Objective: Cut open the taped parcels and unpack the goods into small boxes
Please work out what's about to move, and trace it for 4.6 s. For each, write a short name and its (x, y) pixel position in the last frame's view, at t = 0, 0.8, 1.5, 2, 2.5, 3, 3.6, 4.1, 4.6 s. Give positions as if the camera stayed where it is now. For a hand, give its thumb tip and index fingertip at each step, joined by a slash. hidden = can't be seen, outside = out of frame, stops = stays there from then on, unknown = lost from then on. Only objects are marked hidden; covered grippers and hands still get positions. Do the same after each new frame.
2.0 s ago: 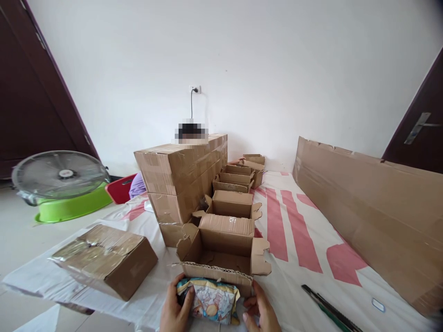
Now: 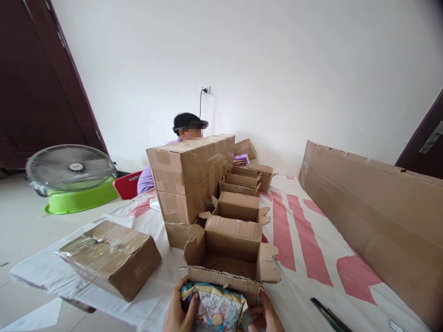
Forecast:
colorful printed snack packet: (216, 308) (217, 306) (216, 306) (216, 306) (218, 307) (220, 304) (223, 302) (226, 283) (230, 267)
small empty open cardboard box: (230, 257) (230, 257) (226, 254) (224, 252) (223, 250) (222, 247) (223, 246) (224, 237) (227, 227)
left hand: (195, 292)/(189, 279) (194, 289)/(186, 276) (194, 291)/(186, 277) (195, 290)/(188, 273) (199, 293)/(187, 274) (202, 295)/(188, 272) (210, 316)/(199, 275) (214, 294)/(207, 261) (221, 273)/(216, 252)
right hand: (250, 322)/(256, 289) (248, 318)/(250, 286) (249, 320)/(250, 283) (242, 331)/(245, 288) outside/(241, 311) outside/(237, 293) outside/(243, 319) (244, 323)/(244, 303) (247, 322)/(244, 304)

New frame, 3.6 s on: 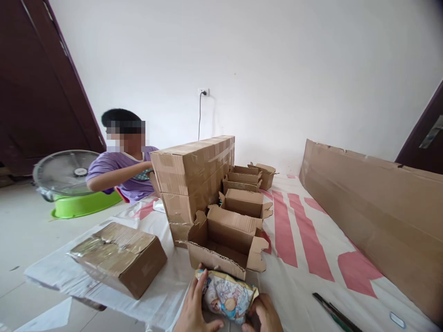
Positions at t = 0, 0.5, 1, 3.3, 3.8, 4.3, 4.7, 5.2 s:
colorful printed snack packet: (227, 297) (229, 280) (233, 264) (225, 258) stops
small empty open cardboard box: (226, 244) (227, 235) (229, 226) (229, 221) stops
small taped cardboard parcel: (119, 257) (119, 257) (119, 257) hidden outside (264, 315) stops
left hand: (215, 311)/(203, 272) (219, 291)/(211, 259) (224, 271)/(219, 250) unknown
right hand: (244, 327)/(247, 314) (248, 318)/(247, 299) (251, 317)/(247, 299) (250, 320)/(247, 318) outside/(282, 296) outside outside/(302, 325) (340, 310)/(343, 301)

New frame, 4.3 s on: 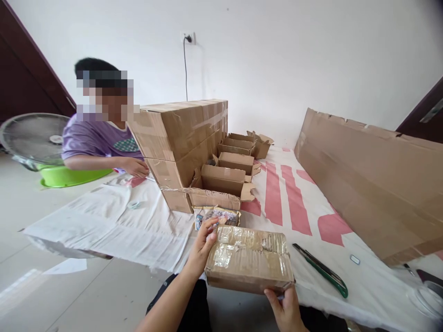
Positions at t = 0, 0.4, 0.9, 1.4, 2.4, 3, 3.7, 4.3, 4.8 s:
green and black utility knife: (322, 270) (322, 270) (313, 261) (293, 233) (273, 244) (321, 247) (310, 262) (316, 262) (316, 262)
left hand: (213, 231)/(218, 221) (217, 254)/(223, 235) (216, 256)/(221, 234) (215, 258)/(218, 231) stops
right hand: (269, 290)/(277, 269) (269, 290)/(279, 265) (312, 255)/(315, 249) (295, 230)/(293, 217) (273, 239)/(255, 239) (311, 245)/(298, 238) (296, 244)/(291, 239) (248, 246)/(238, 241) (245, 248)/(234, 243)

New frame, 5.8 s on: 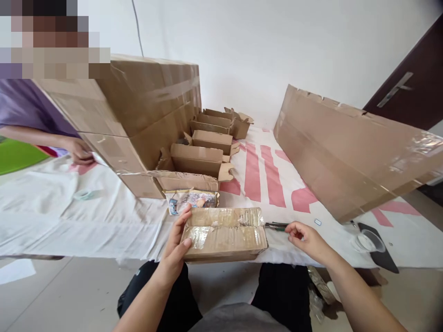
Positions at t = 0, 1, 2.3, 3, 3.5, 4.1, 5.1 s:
small taped cardboard parcel: (225, 233) (224, 233) (226, 232) (228, 246) (228, 238) (228, 242) (228, 243)
left hand: (190, 236)/(192, 215) (192, 236)/(192, 215) (190, 240)/(191, 225) (190, 265)/(195, 266) (191, 267)/(196, 269) (220, 243)/(220, 246) (183, 235)/(191, 236)
right hand: (290, 237)/(286, 234) (290, 252)/(284, 247) (288, 243)/(290, 246) (271, 238)/(264, 230) (256, 223)/(255, 201) (250, 222)/(250, 207) (262, 223)/(260, 237)

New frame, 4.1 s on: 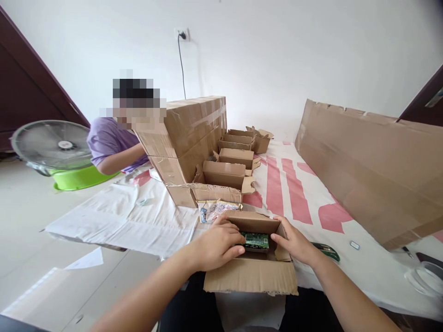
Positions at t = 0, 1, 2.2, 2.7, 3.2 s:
small taped cardboard parcel: (252, 251) (251, 251) (252, 247) (250, 242) (249, 249)
green drink carton with white cap: (254, 242) (254, 242) (254, 242) (259, 241) (260, 253)
left hand: (245, 249)/(244, 253) (214, 238)/(220, 240) (229, 230)/(231, 232) (253, 253)/(256, 236) (256, 255)/(263, 247)
right hand: (272, 234)/(272, 219) (285, 235)/(283, 250) (285, 251)/(282, 251) (284, 260)/(278, 260) (281, 260)/(277, 257)

